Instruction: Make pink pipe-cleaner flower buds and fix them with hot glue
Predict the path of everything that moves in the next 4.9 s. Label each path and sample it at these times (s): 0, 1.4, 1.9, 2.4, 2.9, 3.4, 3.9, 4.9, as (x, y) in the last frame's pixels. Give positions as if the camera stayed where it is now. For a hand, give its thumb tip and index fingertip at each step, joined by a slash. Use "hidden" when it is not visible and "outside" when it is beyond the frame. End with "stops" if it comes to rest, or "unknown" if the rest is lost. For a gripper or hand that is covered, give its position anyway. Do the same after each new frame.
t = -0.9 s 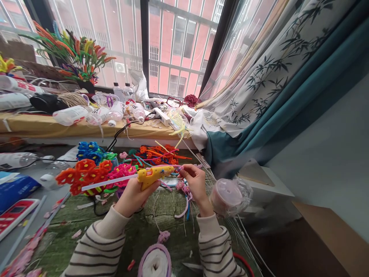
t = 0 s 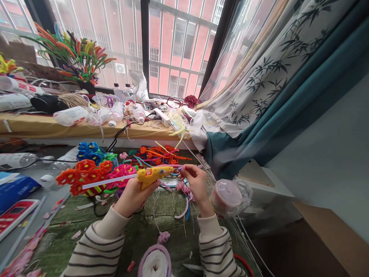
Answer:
yellow hot glue gun: (152, 175) (151, 219) stops
pink pipe cleaner with purple coiled bud: (178, 168) (173, 172) (169, 176) (169, 174) (169, 173) (169, 173) (167, 171) (168, 175)
left hand: (159, 183)/(158, 184) (130, 225)/(148, 214) (163, 177)/(165, 173) (165, 175)/(165, 179) (167, 175)/(166, 178) (169, 175)/(167, 176) (170, 175)/(166, 175) (170, 177)/(168, 178)
right hand: (181, 169)/(181, 170) (175, 175)/(176, 176) (170, 182)/(172, 181) (171, 177)/(173, 178) (170, 176)/(173, 177) (171, 174)/(176, 176) (168, 174)/(171, 178) (170, 175)/(170, 176)

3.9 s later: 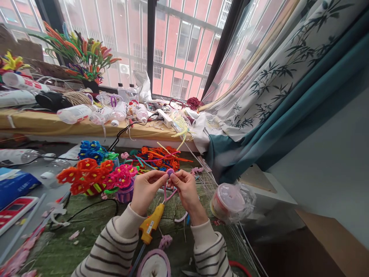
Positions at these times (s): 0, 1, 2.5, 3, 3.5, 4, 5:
right hand: (171, 176)/(174, 180) (172, 177)/(172, 178) (170, 179)/(169, 174) (170, 179)/(169, 174) (169, 179)/(168, 174) (172, 180)/(173, 180) (174, 176)/(172, 178)

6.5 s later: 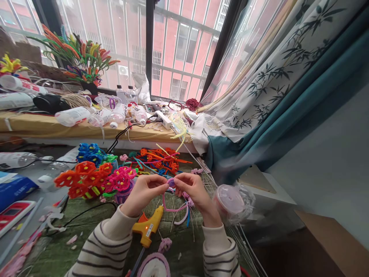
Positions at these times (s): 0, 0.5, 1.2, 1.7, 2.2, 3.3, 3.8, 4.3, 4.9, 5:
right hand: (175, 180)/(172, 182) (176, 179)/(173, 183) (173, 183)/(172, 185) (174, 184)/(173, 186) (173, 185)/(171, 185) (171, 188)/(170, 186) (172, 191)/(172, 187) (175, 186)/(174, 186) stops

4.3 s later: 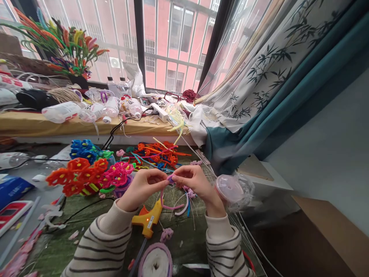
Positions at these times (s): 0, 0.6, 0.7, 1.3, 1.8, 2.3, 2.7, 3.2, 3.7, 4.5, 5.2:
yellow hot glue gun: (150, 218) (150, 218) (150, 218) (150, 218) (150, 218) (150, 218) (150, 218) (150, 218) (150, 218) (156, 216) (139, 187)
pink pipe cleaner with purple coiled bud: (171, 179) (170, 177) (170, 177) (169, 174) (170, 171) (171, 170) (172, 169) (171, 174) (172, 174) (175, 169) (173, 169)
left hand: (173, 184)/(170, 185) (172, 178)/(170, 179) (172, 178)/(170, 178) (171, 176)/(168, 176) (171, 173)/(168, 175) (170, 172)/(169, 174) (156, 174)/(157, 170) (166, 184)/(165, 187) (158, 171)/(160, 169) (136, 224)/(151, 210) (144, 196)/(148, 196)
right hand: (172, 180)/(172, 180) (171, 181)/(173, 179) (173, 180)/(172, 177) (170, 177)/(172, 175) (170, 174)/(171, 173) (170, 170)/(171, 167) (174, 170)/(175, 165) (173, 178)/(172, 170) (174, 179)/(174, 176) (176, 172)/(177, 172) (172, 172)/(175, 172)

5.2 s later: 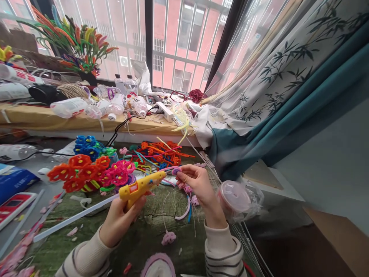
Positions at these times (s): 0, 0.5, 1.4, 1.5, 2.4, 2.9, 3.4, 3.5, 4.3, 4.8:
left hand: (144, 197)/(149, 196) (145, 197)/(148, 197) (144, 198)/(146, 203) (144, 199)/(146, 203) (145, 198)/(147, 201) stops

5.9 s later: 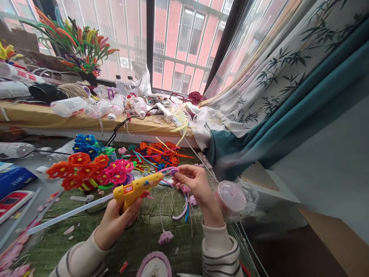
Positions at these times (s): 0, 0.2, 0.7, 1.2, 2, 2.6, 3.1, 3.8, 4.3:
yellow hot glue gun: (135, 188) (136, 189) (149, 212) (151, 217) stops
left hand: (143, 199)/(144, 201) (142, 200)/(145, 200) (133, 220)/(145, 208) (152, 191)/(154, 184) (174, 174)/(171, 177) (173, 174)/(168, 176) (173, 178)/(170, 181) (172, 177)/(170, 180) (172, 173)/(169, 179)

